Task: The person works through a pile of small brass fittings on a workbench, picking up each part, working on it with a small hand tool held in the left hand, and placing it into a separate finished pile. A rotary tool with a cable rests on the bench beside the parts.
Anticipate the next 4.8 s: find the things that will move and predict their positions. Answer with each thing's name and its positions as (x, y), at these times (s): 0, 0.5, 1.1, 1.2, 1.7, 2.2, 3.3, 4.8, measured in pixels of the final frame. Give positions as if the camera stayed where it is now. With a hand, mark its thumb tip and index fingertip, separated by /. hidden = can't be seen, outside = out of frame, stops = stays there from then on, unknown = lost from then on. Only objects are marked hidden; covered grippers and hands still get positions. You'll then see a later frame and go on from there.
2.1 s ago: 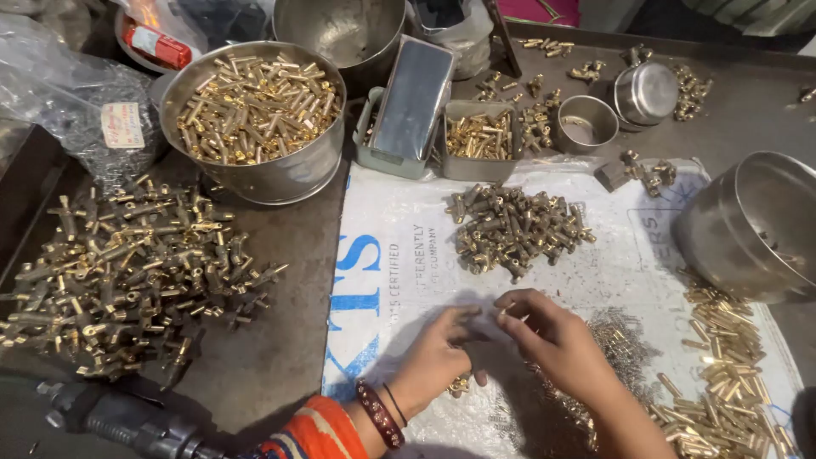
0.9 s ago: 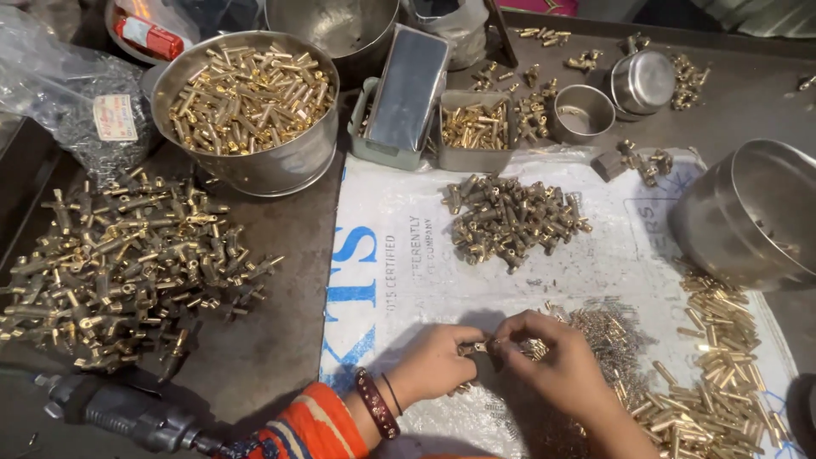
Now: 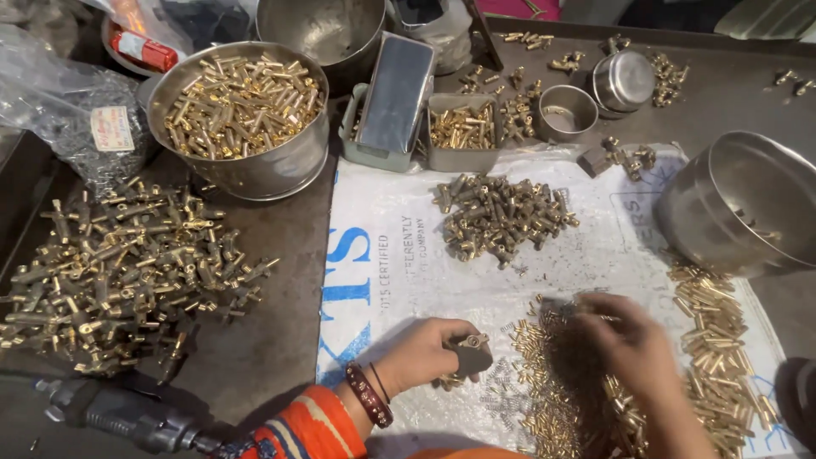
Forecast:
brass valve fitting: (471, 342) (469, 345) (461, 364) (451, 363) (450, 360) (442, 360) (201, 229) hidden
left hand: (478, 358)/(489, 352) (472, 363)/(479, 355) (479, 339)/(484, 360) (470, 332)/(482, 352) (466, 324)/(479, 351) (456, 309)/(472, 331) (220, 246)/(204, 222) (437, 345)/(450, 335)
right hand: (584, 319)/(582, 300) (489, 343)/(493, 330) (503, 341)/(501, 326) (535, 306)/(533, 294) (540, 306)/(540, 297) (478, 346)/(476, 329) (566, 381)/(567, 373) (524, 290)/(525, 281)

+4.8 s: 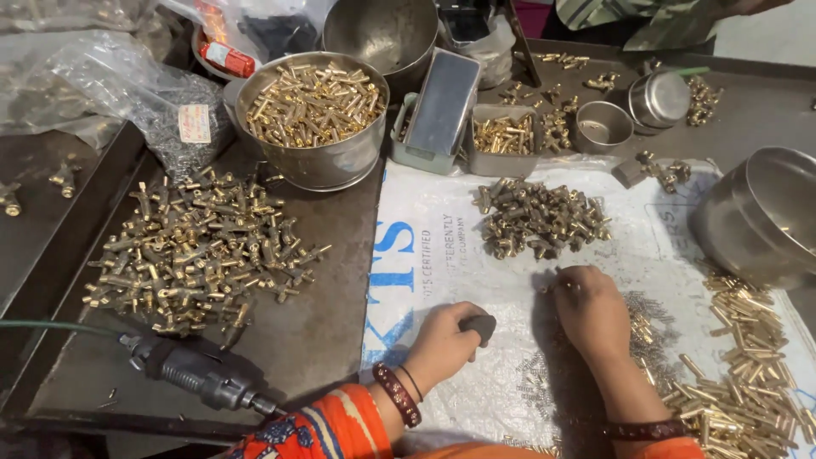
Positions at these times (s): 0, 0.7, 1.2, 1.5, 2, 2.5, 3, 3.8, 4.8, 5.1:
grey pneumatic screwdriver with green hose: (198, 374) (198, 374) (198, 374) (210, 398) (201, 389) (188, 382) (192, 372) (192, 375) hidden hidden
left hand: (478, 334)/(489, 326) (341, 323)/(327, 279) (216, 358)/(190, 315) (230, 355)/(175, 330) (200, 368)/(108, 350) (152, 364)/(98, 359) (93, 380)/(44, 367) (84, 345)/(102, 335) (543, 346)/(549, 308) (503, 344)/(512, 337)
right hand: (562, 286)/(563, 278) (555, 336)/(548, 323) (551, 335)/(555, 324) (554, 334)/(554, 322) (559, 337)/(559, 321) (561, 340)/(560, 323) (539, 271)/(531, 262) (223, 395)/(225, 393) (635, 354)/(634, 346) (625, 396)/(628, 381)

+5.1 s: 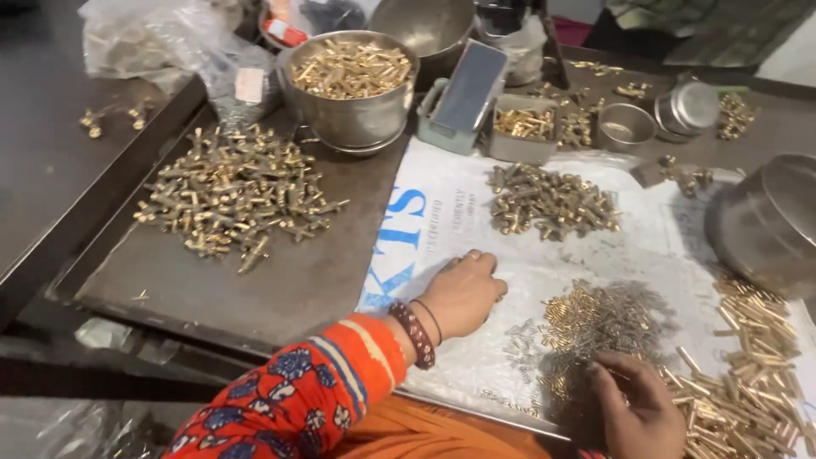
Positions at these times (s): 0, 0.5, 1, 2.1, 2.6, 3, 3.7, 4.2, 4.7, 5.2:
small heap of dark brass fittings: (551, 201) (551, 201) (551, 201) (551, 201) (551, 201) (551, 201) (551, 201) (551, 201) (548, 213) (518, 206)
brass valve fitting: hidden (546, 319) (535, 323) (533, 332) (527, 332) (498, 327) (503, 325) (503, 346) hidden hidden
left hand: (485, 303)/(496, 300) (540, 339)/(553, 309) (536, 338)/(548, 318) (523, 342)/(529, 328) (525, 343)/(531, 340) (512, 299)/(516, 317) (501, 290)/(507, 318) (501, 319)/(510, 331) (493, 303)/(509, 308) (493, 296)/(504, 283)
right hand: (600, 371)/(605, 357) (583, 331)/(581, 313) (561, 328)/(560, 314) (551, 314)/(544, 305) (547, 314)/(539, 300) (595, 343)/(592, 325) (543, 329)/(540, 311) (519, 334)/(526, 327) (619, 196)/(617, 193) (566, 219)/(566, 209)

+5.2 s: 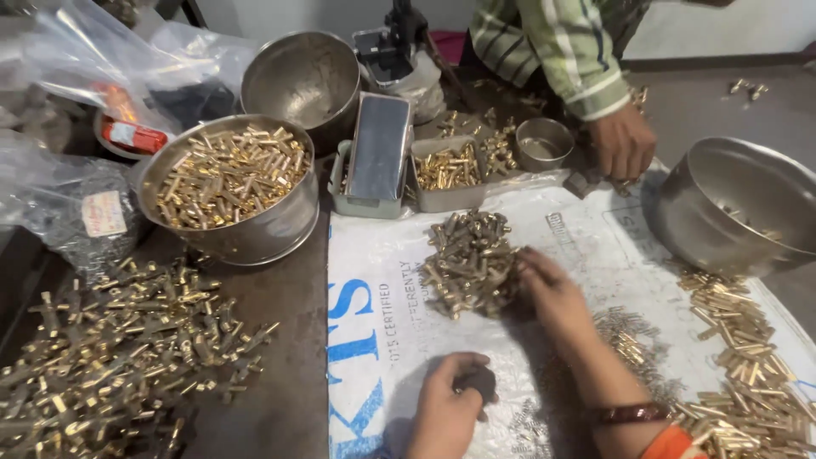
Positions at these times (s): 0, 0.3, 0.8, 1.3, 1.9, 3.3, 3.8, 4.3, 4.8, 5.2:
small heap of dark brass fittings: (471, 263) (473, 301) (465, 287) stops
brass valve fitting: hidden hidden (480, 394) (481, 399) (490, 391) (504, 425) (480, 383) (487, 398) (499, 400) (503, 394)
left hand: (478, 385)/(484, 363) (462, 384)/(468, 356) (474, 408)/(481, 379) (485, 418)/(491, 396) (492, 418)/(503, 395) (518, 451)/(531, 435) (475, 404)/(485, 373) (490, 427)/(509, 407) (495, 431)/(513, 401) (497, 426)/(516, 393)
right hand: (525, 271)/(521, 257) (554, 317)/(537, 296) (495, 407)/(496, 390) (499, 357)/(495, 343) (535, 357)/(537, 341) (530, 441)/(530, 430) (719, 420)/(709, 404) (694, 399)/(697, 388) (540, 421)/(533, 402) (558, 403)/(552, 386)

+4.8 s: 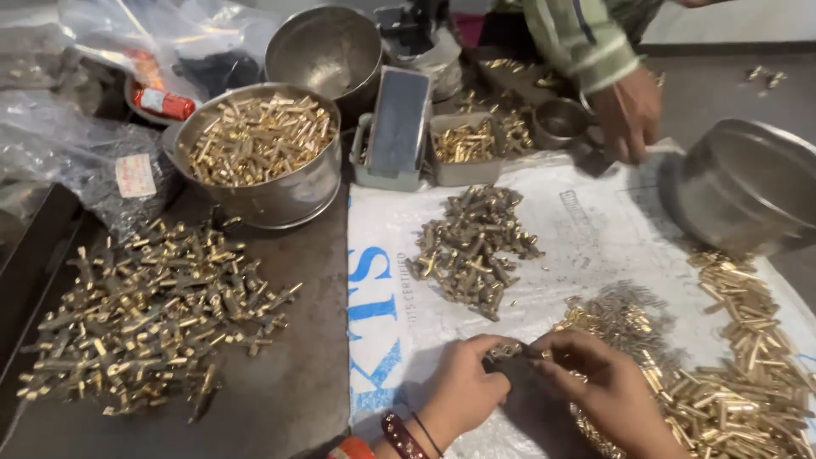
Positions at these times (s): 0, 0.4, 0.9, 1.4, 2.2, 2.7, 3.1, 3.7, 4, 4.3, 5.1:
brass valve fitting: (505, 351) (509, 345) (504, 351) (514, 350) (498, 412) (496, 392) (494, 377) (485, 386) (487, 392) (478, 375) hidden
brass valve fitting: hidden hidden hidden hidden hidden hidden hidden hidden hidden (501, 307) (495, 341)
left hand: (501, 378)/(519, 351) (504, 372)/(522, 343) (508, 373)/(515, 354) (511, 376)/(518, 367) (521, 375)/(533, 380) (515, 378)/(526, 376) (498, 345)/(507, 365) (479, 342)/(491, 351) (488, 350)/(501, 361) (477, 346)/(497, 354) (508, 358)/(500, 338)
right hand: (545, 368)/(539, 351) (561, 353)/(556, 338) (609, 335)/(594, 310) (550, 354)/(541, 336) (544, 385)/(537, 343) (523, 310)/(518, 297) (558, 308)/(552, 295) (513, 373)/(509, 352) (517, 370)/(518, 355) (499, 322)/(500, 297) (562, 367)/(556, 346)

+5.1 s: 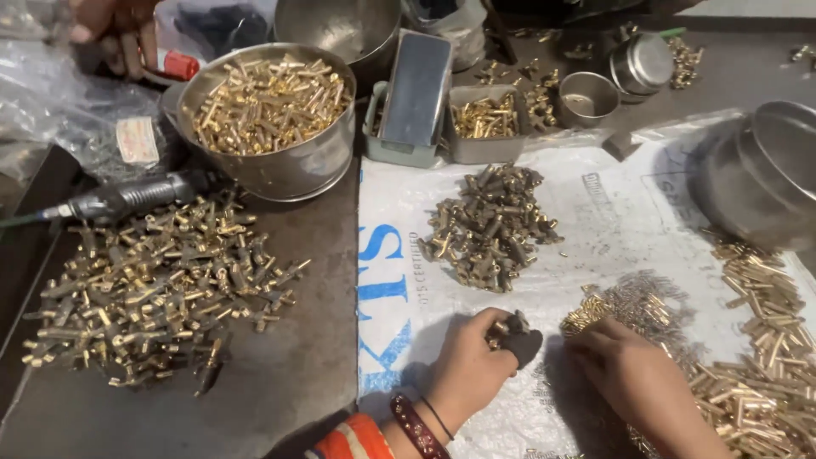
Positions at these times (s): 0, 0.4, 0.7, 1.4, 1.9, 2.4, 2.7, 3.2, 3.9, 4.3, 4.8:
brass valve fitting: (507, 328) (528, 360) (532, 362) (533, 364) (520, 348) (516, 351) (521, 352) hidden hidden hidden hidden
brass valve fitting: hidden hidden hidden hidden hidden hidden hidden hidden hidden (504, 339) (507, 358)
left hand: (520, 346)/(513, 325) (521, 381)/(531, 350) (528, 385)/(538, 360) (547, 390)/(550, 375) (534, 371)/(547, 360) (529, 371)/(535, 364) (520, 375)/(533, 360) (532, 380)/(539, 378) (523, 356)/(527, 356) (489, 321)/(508, 334) (506, 330)/(520, 337)
right hand: (575, 357)/(570, 336) (565, 355)/(563, 333) (560, 366)/(558, 354) (555, 358)/(552, 332) (751, 297)/(759, 292) (745, 306)/(748, 306) (560, 346)/(556, 330) (550, 367)/(547, 352) (566, 258)/(563, 253) (525, 352)/(525, 336) (526, 361)/(530, 351)

